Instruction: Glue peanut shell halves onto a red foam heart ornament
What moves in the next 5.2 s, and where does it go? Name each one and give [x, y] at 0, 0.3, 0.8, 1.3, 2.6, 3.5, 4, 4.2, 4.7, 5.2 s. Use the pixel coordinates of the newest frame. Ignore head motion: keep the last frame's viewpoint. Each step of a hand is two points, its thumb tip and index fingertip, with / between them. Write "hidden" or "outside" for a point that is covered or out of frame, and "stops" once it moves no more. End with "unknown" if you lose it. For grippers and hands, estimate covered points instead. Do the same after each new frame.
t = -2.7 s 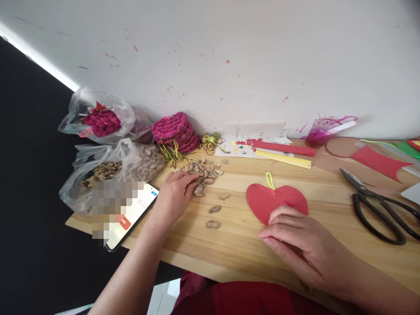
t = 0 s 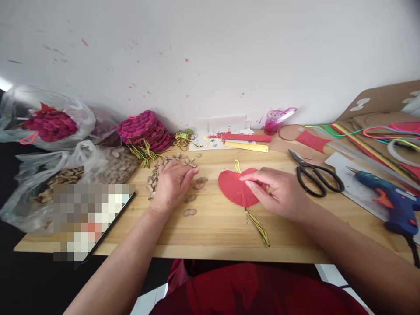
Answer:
black-handled scissors: [310, 171] [310, 171] [306, 171] [303, 171] [253, 157] [255, 158] [238, 173] stops
peanut shell half: hidden hidden hidden hidden [228, 173] [229, 161] [218, 156] stops
left hand: [196, 171]/[196, 175] [194, 171]/[194, 172] [200, 179]/[203, 178] [197, 178]/[200, 177] [230, 170]/[229, 168] [227, 168]/[222, 162] [220, 163]/[214, 158] stops
right hand: [251, 183]/[241, 181] [264, 167]/[257, 166] [306, 168]/[311, 170] [305, 176]/[315, 170] [230, 172]/[234, 167] [239, 163]/[247, 172] [230, 178]/[248, 179] [230, 179]/[248, 181] [227, 179]/[246, 183] [227, 178]/[249, 185]

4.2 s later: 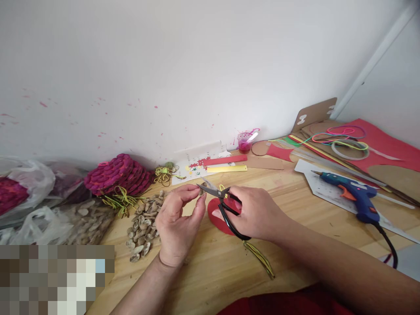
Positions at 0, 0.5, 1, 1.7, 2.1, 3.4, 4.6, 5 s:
black-handled scissors: [224, 201] [223, 202] [223, 202] [221, 211] [216, 224] stops
peanut shell half: [201, 190] [201, 191] [201, 191] [189, 198] [183, 215] [182, 222] stops
left hand: [204, 197]/[198, 194] [203, 199]/[200, 195] [204, 198]/[200, 195] [192, 200]/[186, 198] [186, 218]/[183, 214] [186, 225]/[181, 222] stops
right hand: [218, 211]/[236, 208] [215, 211]/[235, 210] [215, 211]/[237, 212] [213, 221]/[235, 217] [209, 237]/[230, 223] [210, 241]/[230, 228] [210, 242]/[236, 230] [210, 238]/[233, 230]

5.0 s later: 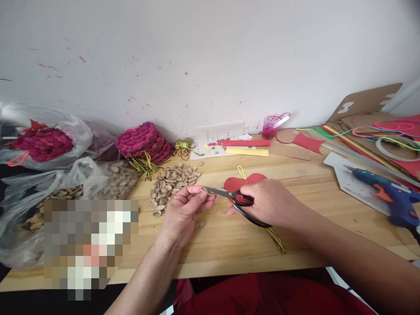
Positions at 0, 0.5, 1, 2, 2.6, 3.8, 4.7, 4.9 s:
black-handled scissors: [238, 200] [237, 200] [238, 200] [240, 193] [243, 191] [245, 182] [242, 194] [244, 190]
peanut shell half: [205, 190] [205, 189] [205, 190] [204, 192] hidden [211, 180] stops
left hand: [207, 192]/[203, 191] [207, 193]/[201, 191] [207, 194]/[202, 191] [204, 196]/[198, 193] [200, 186]/[203, 186] [202, 212]/[217, 199] [208, 219]/[214, 212] [208, 223]/[219, 215]
right hand: [228, 209]/[249, 208] [229, 213]/[253, 206] [229, 211]/[254, 206] [230, 202]/[252, 200] [237, 200]/[255, 199] [240, 189]/[257, 190] [239, 206]/[255, 200] [240, 200]/[258, 196]

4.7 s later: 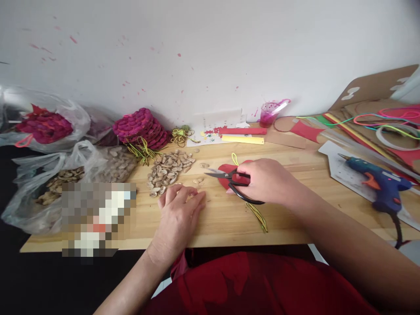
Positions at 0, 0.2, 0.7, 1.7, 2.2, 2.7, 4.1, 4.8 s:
black-handled scissors: [233, 179] [235, 175] [237, 174] [260, 161] [272, 164] [277, 158] stops
left hand: [199, 200]/[205, 194] [199, 203]/[210, 197] [180, 244]/[195, 226] [184, 181]/[197, 174] [202, 167]/[206, 171] [188, 173]/[203, 167] [154, 180]/[155, 180] [193, 174]/[196, 175]
right hand: [228, 189]/[245, 184] [229, 183]/[247, 180] [230, 181]/[246, 179] [257, 162]/[271, 169] [269, 159]/[280, 165] [238, 178]/[236, 173] [238, 183]/[238, 168] [240, 184]/[241, 171]

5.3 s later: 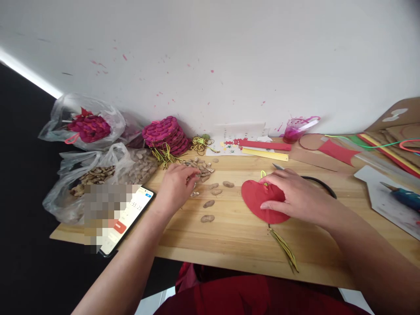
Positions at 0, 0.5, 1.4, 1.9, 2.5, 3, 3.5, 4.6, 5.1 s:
black-handled scissors: [303, 179] [303, 179] [303, 179] [293, 178] [297, 185] [284, 171] [266, 179] [262, 183] [255, 191]
left hand: [197, 175]/[200, 173] [204, 173]/[205, 175] [215, 169]/[220, 170] [218, 170]/[221, 168] [219, 175]/[223, 175] [219, 174]/[224, 174] [234, 182]/[232, 175] [243, 185]/[236, 178] [234, 177]/[226, 173]
right hand: [261, 204]/[263, 189] [262, 206]/[261, 189] [262, 202]/[261, 189] [279, 182]/[282, 181] [300, 185]/[312, 191] [284, 178]/[288, 175] [254, 188]/[262, 184] [248, 189]/[260, 192] [247, 200]/[261, 197]

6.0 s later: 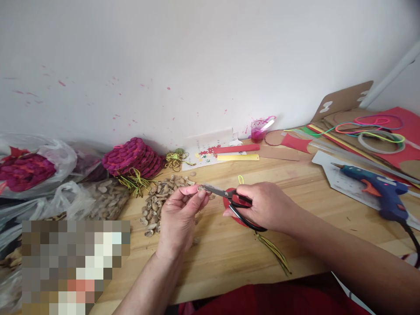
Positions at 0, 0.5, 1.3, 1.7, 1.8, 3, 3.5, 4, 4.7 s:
black-handled scissors: [234, 200] [238, 192] [268, 176] hidden hidden [278, 173] stops
peanut shell half: hidden hidden hidden hidden hidden [196, 184] [198, 186] [212, 182] [216, 181]
left hand: [207, 192]/[199, 188] [201, 194]/[195, 190] [180, 180]/[184, 178] [172, 186]/[176, 186] [176, 187]/[180, 187] [198, 187]/[196, 186] [197, 189]/[199, 185] [191, 191]/[197, 184] [177, 180]/[183, 175]
right hand: [225, 212]/[239, 206] [233, 197]/[249, 196] [271, 179]/[281, 181] unknown

